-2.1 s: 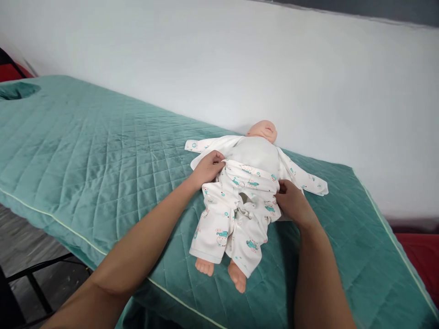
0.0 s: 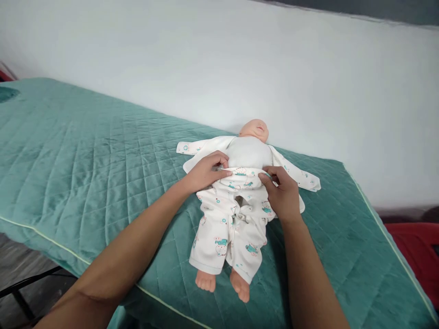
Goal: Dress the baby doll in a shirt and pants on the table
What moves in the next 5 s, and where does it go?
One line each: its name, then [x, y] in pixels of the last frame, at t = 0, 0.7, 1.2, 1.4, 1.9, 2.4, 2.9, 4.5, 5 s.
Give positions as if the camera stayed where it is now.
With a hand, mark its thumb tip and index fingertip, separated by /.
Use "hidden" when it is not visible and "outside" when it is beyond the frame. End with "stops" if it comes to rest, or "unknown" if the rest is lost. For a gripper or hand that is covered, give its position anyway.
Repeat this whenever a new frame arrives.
white printed baby pants: [235, 218] [237, 207] [237, 207] [237, 207] [236, 209] [234, 208] [234, 210] [236, 207] [239, 207]
left hand: [232, 172]/[226, 170] [230, 148]/[224, 153] [223, 149]/[218, 151] [224, 154]/[222, 152] [224, 160]/[221, 158] [220, 151]/[219, 154] [226, 159]/[227, 162] [224, 167]/[226, 165] [230, 154]/[234, 157]
right hand: [261, 174]/[264, 177] [278, 155]/[271, 159] [286, 161]/[284, 159] [278, 166]/[282, 164] [274, 178]/[274, 177] [270, 180]/[266, 175] [267, 180]/[263, 178] [264, 177]/[259, 171] [264, 169]/[263, 161]

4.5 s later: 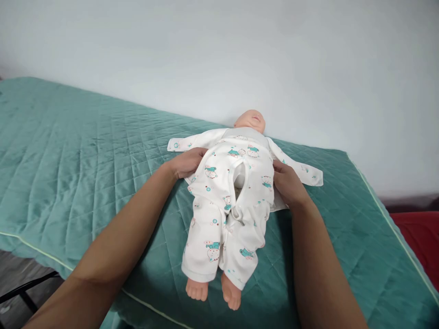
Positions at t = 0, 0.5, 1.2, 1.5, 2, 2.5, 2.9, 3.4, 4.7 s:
left hand: [217, 163]/[220, 161] [222, 149]/[227, 152] [217, 168]/[224, 158] [225, 166]/[225, 164] [223, 166]/[221, 167] [228, 157]/[230, 159] [226, 154]/[227, 154] [216, 145]/[217, 145] [240, 151]/[232, 149]
right hand: [261, 172]/[256, 165] [260, 164]/[259, 154] [257, 171]/[254, 162] [258, 171]/[253, 165] [255, 170]/[251, 161] [261, 168]/[255, 164] [264, 164]/[259, 164] [268, 165]/[267, 159] [254, 157]/[260, 155]

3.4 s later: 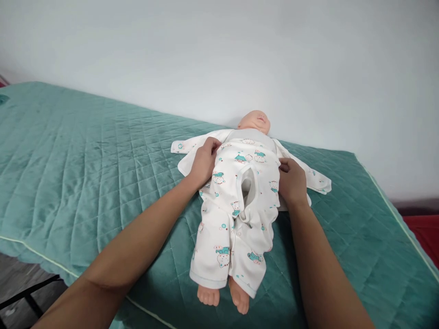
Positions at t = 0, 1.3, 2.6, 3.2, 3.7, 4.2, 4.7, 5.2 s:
white printed baby pants: [239, 211] [236, 217] [239, 195] [235, 204] [238, 216] [241, 202] [242, 213] [235, 204]
left hand: [221, 148]/[222, 147] [246, 154]/[238, 152] [217, 158]/[223, 152] [193, 269]/[198, 257] [184, 285]/[190, 280] [225, 264]/[234, 258] [224, 302]/[232, 305] [197, 209]/[204, 194]
right hand: [274, 168]/[273, 162] [260, 160]/[266, 158] [276, 157]/[272, 149] [221, 277]/[219, 268] [243, 305]/[236, 296] [252, 280]/[247, 283] [260, 316]/[261, 321] [271, 232]/[265, 213]

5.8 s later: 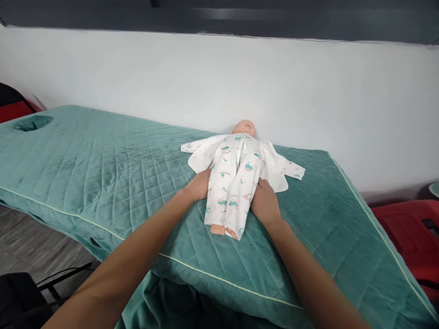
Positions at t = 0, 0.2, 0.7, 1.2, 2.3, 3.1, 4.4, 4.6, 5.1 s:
white printed baby shirt: [247, 156] [247, 156] [248, 158] [246, 160] [241, 161] [239, 157] [235, 169] stops
left hand: [222, 184]/[225, 171] [223, 185]/[226, 171] [218, 182]/[217, 179] [206, 172]/[208, 175] [195, 162]/[196, 165] [202, 157]/[207, 157] [236, 138]/[236, 140] [237, 131]/[236, 134] [243, 134]/[243, 135]
right hand: [251, 189]/[248, 187] [252, 192]/[249, 192] [255, 192]/[254, 197] [266, 184]/[264, 187] [242, 174]/[245, 177] [259, 137]/[262, 146] [240, 138]/[241, 139] [242, 136]/[242, 134] [245, 137]/[242, 135]

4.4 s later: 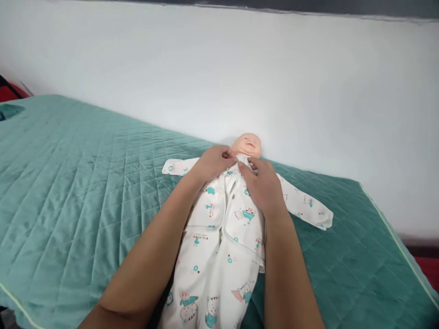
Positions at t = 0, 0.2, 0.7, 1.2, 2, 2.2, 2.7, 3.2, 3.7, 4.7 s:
left hand: [237, 161]/[236, 163] [239, 152]/[238, 155] [247, 157]/[247, 158] [248, 155]/[249, 159] [246, 164]/[251, 156] [246, 165]/[250, 154] [243, 167]/[248, 155] [242, 167]/[248, 155] [240, 165]/[251, 162] [240, 161]/[246, 163]
right hand: [242, 163]/[243, 161] [246, 161]/[245, 155] [250, 162]/[246, 156] [247, 165]/[247, 160] [245, 168]/[248, 160] [245, 169]/[248, 160] [245, 170]/[249, 160] [248, 168]/[247, 163] [253, 166]/[248, 163] [252, 164]/[250, 168]

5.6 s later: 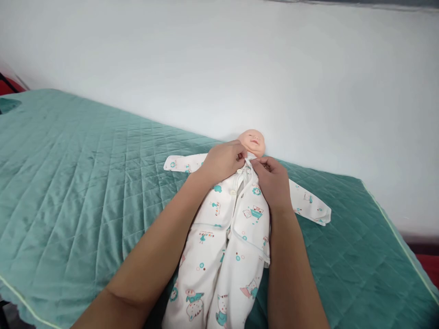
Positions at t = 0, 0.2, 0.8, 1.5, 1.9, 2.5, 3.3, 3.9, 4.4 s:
left hand: [241, 158]/[244, 162] [241, 158]/[245, 162] [238, 155]/[249, 155] [241, 175]/[240, 177] [244, 168]/[244, 173] [247, 173]/[249, 177] [247, 178]/[249, 171] [245, 175]/[246, 170] [239, 177]/[243, 172]
right hand: [253, 161]/[251, 165] [255, 160]/[253, 163] [253, 161]/[247, 163] [250, 179]/[257, 188] [248, 174]/[252, 177] [250, 179]/[252, 176] [243, 185]/[246, 177] [240, 184]/[247, 174] [238, 185]/[243, 174]

